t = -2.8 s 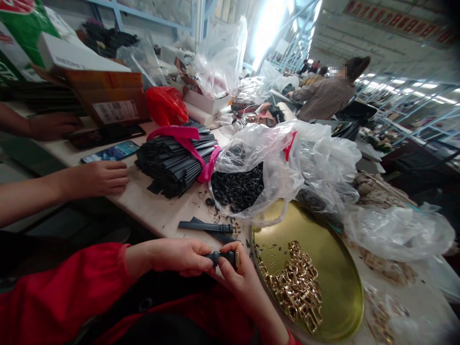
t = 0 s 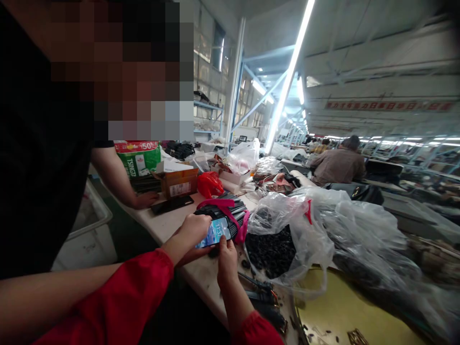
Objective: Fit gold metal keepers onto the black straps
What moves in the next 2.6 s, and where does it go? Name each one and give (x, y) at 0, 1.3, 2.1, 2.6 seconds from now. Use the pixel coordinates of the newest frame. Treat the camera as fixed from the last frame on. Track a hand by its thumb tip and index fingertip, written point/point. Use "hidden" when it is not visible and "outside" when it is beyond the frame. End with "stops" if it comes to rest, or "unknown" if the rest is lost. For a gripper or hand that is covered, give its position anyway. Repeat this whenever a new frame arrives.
smartphone: (213, 232) (244, 288) (242, 296) (240, 292)
right hand: (225, 233)/(219, 236) outside/(286, 290) outside/(261, 312) outside/(245, 331)

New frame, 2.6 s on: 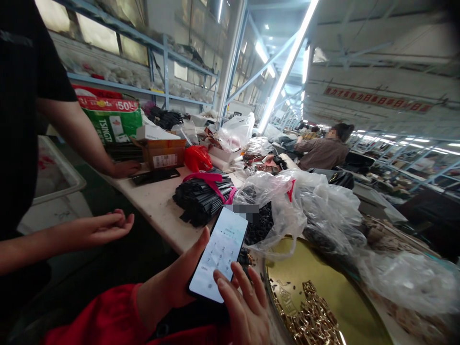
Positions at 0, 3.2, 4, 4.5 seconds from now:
smartphone: (219, 254) (154, 194) stops
black strap: hidden (204, 223) (225, 279) (215, 263)
left hand: (208, 227)/(242, 248) (200, 245)/(197, 245) (233, 264)/(231, 267) (222, 247)/(224, 250)

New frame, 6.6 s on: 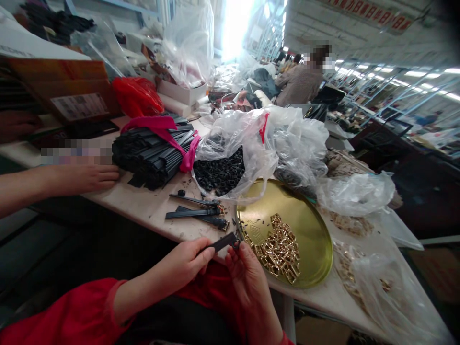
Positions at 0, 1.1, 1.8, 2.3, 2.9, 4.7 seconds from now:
black strap: (218, 246) (219, 253) (210, 246) (203, 241) (196, 261) (205, 285)
gold metal keeper: hidden hidden hidden (224, 241) hidden (195, 285)
left hand: (217, 250)/(212, 263) (217, 254)/(211, 268) (211, 250)/(207, 262) (205, 250)/(203, 259) (204, 273)/(204, 273) (206, 298)/(195, 299)
right hand: (241, 243)/(239, 244) (279, 232)/(279, 231) (273, 231)/(273, 231) (219, 249)/(220, 234) (202, 278)/(199, 259) unknown

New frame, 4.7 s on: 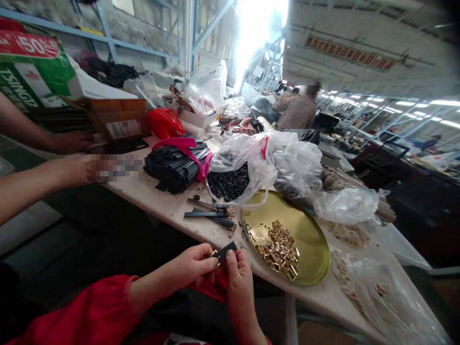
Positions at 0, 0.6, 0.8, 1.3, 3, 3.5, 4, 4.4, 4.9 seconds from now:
black strap: (222, 254) (223, 245) (219, 227) (209, 208) hidden hidden (206, 271) (206, 283) (208, 263)
gold metal keeper: (215, 254) (216, 244) (213, 230) hidden hidden hidden hidden hidden hidden
left hand: (224, 260)/(214, 266) (221, 250)/(212, 252) (219, 233)/(218, 232) (211, 209)/(208, 217) (116, 171)/(119, 167) (121, 169)/(120, 168) (212, 281)/(215, 276) (209, 285)/(212, 280) (208, 265)/(206, 278)

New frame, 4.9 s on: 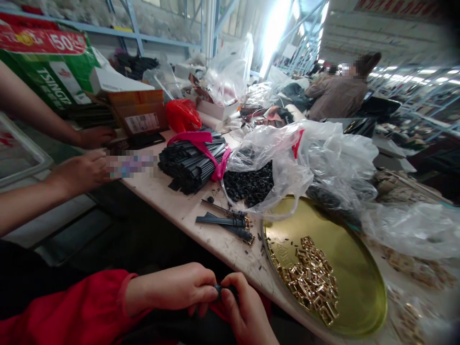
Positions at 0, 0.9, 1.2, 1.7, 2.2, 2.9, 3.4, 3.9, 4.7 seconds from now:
black strap: (218, 291) (226, 213) stops
black strap: hidden hidden hidden hidden hidden (223, 300) (214, 293) (226, 279) (241, 253)
small black loop: hidden hidden hidden hidden hidden (247, 263) (252, 276) (240, 277) hidden
left hand: (217, 296)/(213, 312) (220, 216)/(222, 213) (213, 197)/(215, 203) (226, 204)/(224, 203) (191, 164)/(192, 166) (233, 297)/(231, 288) (233, 289)/(240, 283) (231, 284)/(228, 294) (238, 260)/(243, 263)
right hand: (224, 293)/(221, 290) (225, 236)/(231, 217) (226, 227)/(224, 215) (236, 232)/(234, 227) (239, 243)/(235, 234) (252, 262)/(248, 266) (258, 276)/(257, 266) (247, 283)/(247, 271) (247, 267)/(257, 245)

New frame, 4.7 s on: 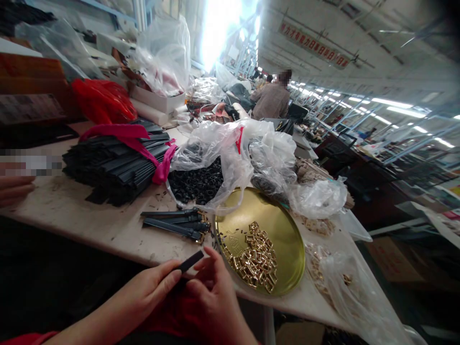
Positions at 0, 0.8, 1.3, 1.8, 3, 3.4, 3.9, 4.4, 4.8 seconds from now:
black strap: (188, 264) (185, 262) (177, 281) (185, 269) (176, 305) (178, 296) (177, 302) (164, 274) (166, 234)
gold metal keeper: hidden (199, 272) (187, 286) (194, 274) (166, 306) (168, 295) (165, 304) hidden hidden
left hand: (183, 274)/(192, 273) (196, 269)/(190, 279) (188, 298)/(185, 300) (182, 274)/(178, 293) (170, 321)/(163, 335) (173, 307)/(167, 320) (171, 319)/(159, 333) (163, 276)/(163, 279) (166, 237)/(166, 246)
right hand: (195, 277)/(206, 249) (205, 272)/(200, 278) (190, 292)/(187, 304) (196, 275)/(195, 265) (182, 302)/(179, 301) (183, 295)/(181, 299) (173, 309)/(177, 306) (183, 248)/(176, 246) (202, 199)/(197, 202)

